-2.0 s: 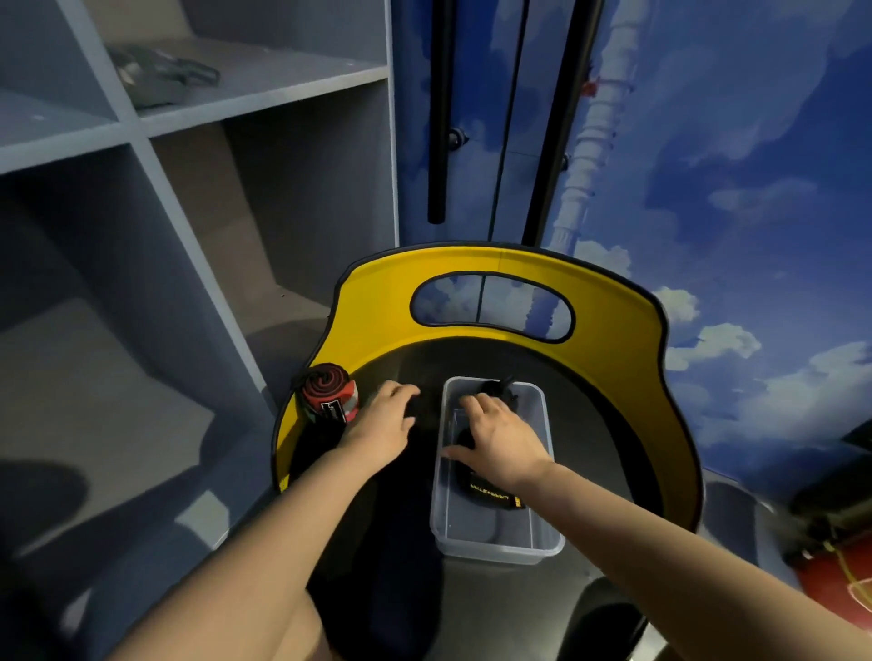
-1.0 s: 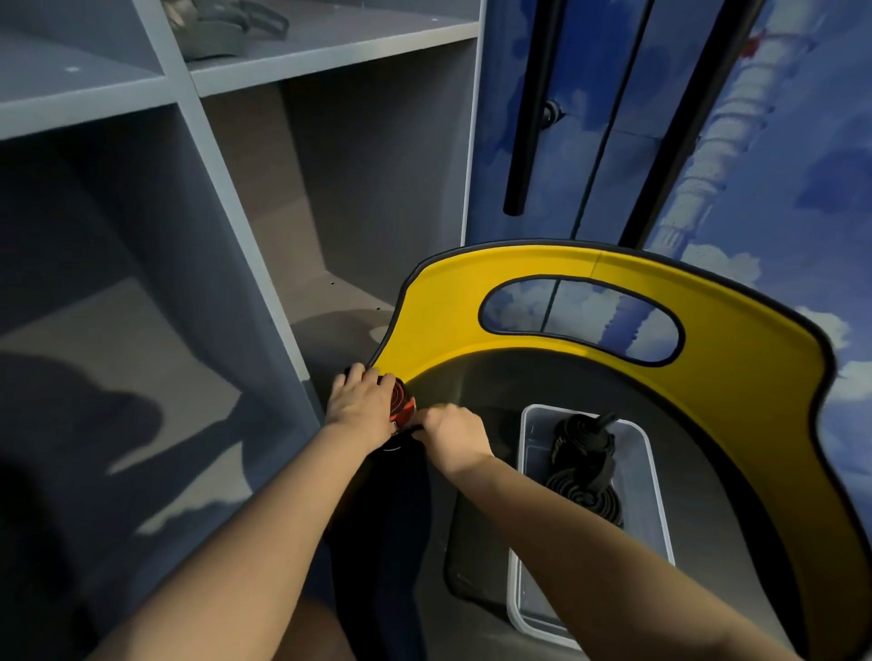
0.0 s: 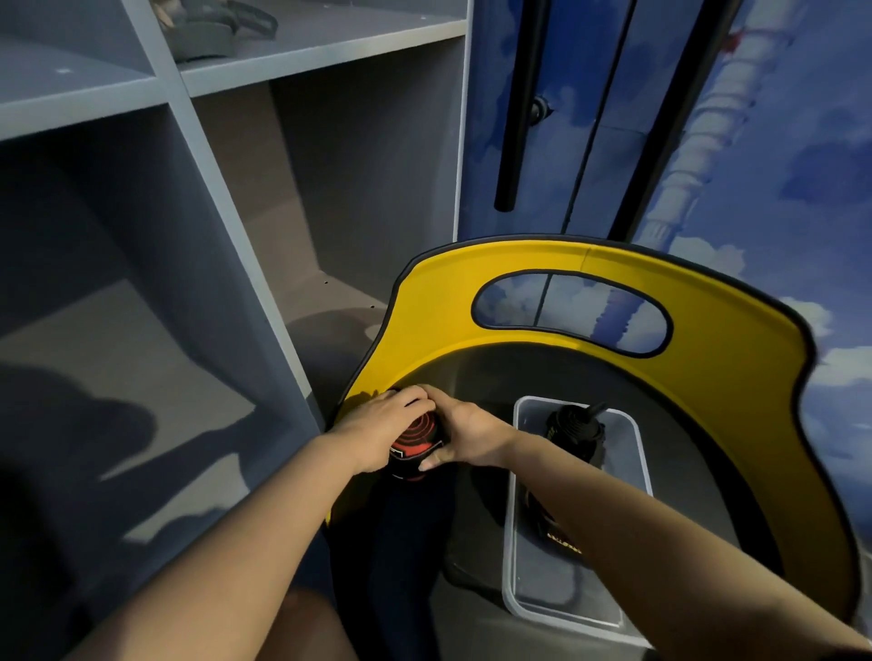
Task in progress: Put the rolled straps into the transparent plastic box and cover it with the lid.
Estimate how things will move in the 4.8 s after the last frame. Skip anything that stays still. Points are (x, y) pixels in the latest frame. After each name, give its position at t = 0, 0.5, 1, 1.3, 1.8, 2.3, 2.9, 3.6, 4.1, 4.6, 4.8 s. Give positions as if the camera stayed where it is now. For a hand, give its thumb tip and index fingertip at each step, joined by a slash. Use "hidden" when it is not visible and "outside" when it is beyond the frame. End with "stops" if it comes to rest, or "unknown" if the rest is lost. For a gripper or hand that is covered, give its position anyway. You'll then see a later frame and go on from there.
red and black rolled strap: (416, 438) (497, 489) (589, 566) (585, 552) (588, 567) stops
left hand: (389, 453)/(436, 397) (469, 520)/(510, 418) (566, 594)/(592, 490) (565, 576)/(594, 480) (579, 586)/(597, 507) (577, 577)/(587, 492) (423, 423)/(407, 322) outside outside outside outside
right hand: (423, 469)/(415, 389) (507, 526)/(490, 436) (611, 602)/(584, 510) (607, 584)/(589, 490) (602, 602)/(585, 509) (611, 603)/(592, 499) (479, 450)/(487, 330) outside outside outside outside

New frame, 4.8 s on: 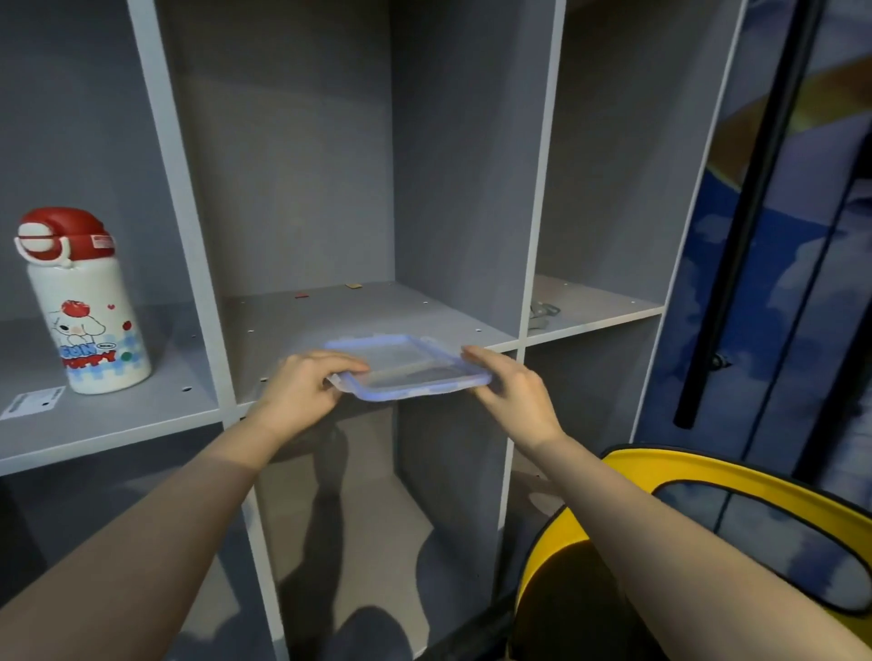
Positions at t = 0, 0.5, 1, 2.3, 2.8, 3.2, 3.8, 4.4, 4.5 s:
clear lid with blue rim: (406, 367) (568, 380) (695, 488) outside outside outside outside outside outside
left hand: (324, 389)/(362, 372) (520, 392)/(518, 394) (682, 470)/(651, 452) outside/(681, 608) outside/(686, 610) outside/(687, 616) outside/(691, 623) outside/(721, 641) outside/(714, 633)
right hand: (472, 381)/(463, 346) (614, 406)/(622, 384) (792, 506)/(819, 524) outside outside outside outside outside outside

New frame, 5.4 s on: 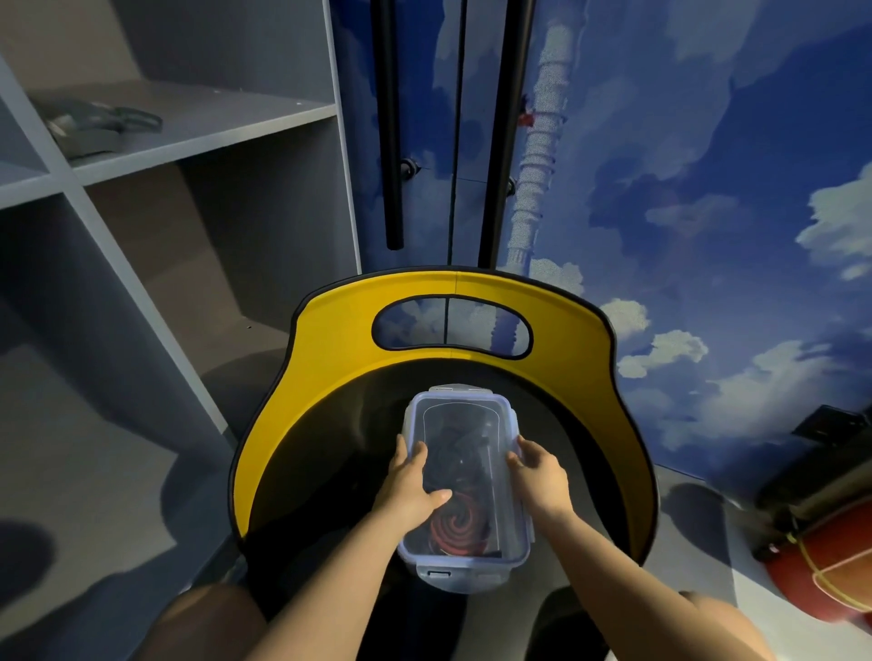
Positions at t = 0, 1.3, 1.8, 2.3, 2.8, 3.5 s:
transparent plastic box: (463, 493) (463, 493) (456, 492) (443, 490) (443, 489) (445, 478)
clear lid with blue rim: (463, 480) (460, 480) (457, 481) (443, 479) (444, 474) (446, 464)
left hand: (448, 487)/(420, 435) (453, 493)/(419, 435) (447, 490)/(429, 426) (447, 506)/(414, 436) (425, 501)/(425, 426) (413, 480)/(365, 422)
right hand: (508, 454)/(520, 435) (483, 460)/(501, 432) (479, 452)/(492, 413) (473, 461)/(496, 437) (472, 470)/(486, 415) (475, 462)/(516, 422)

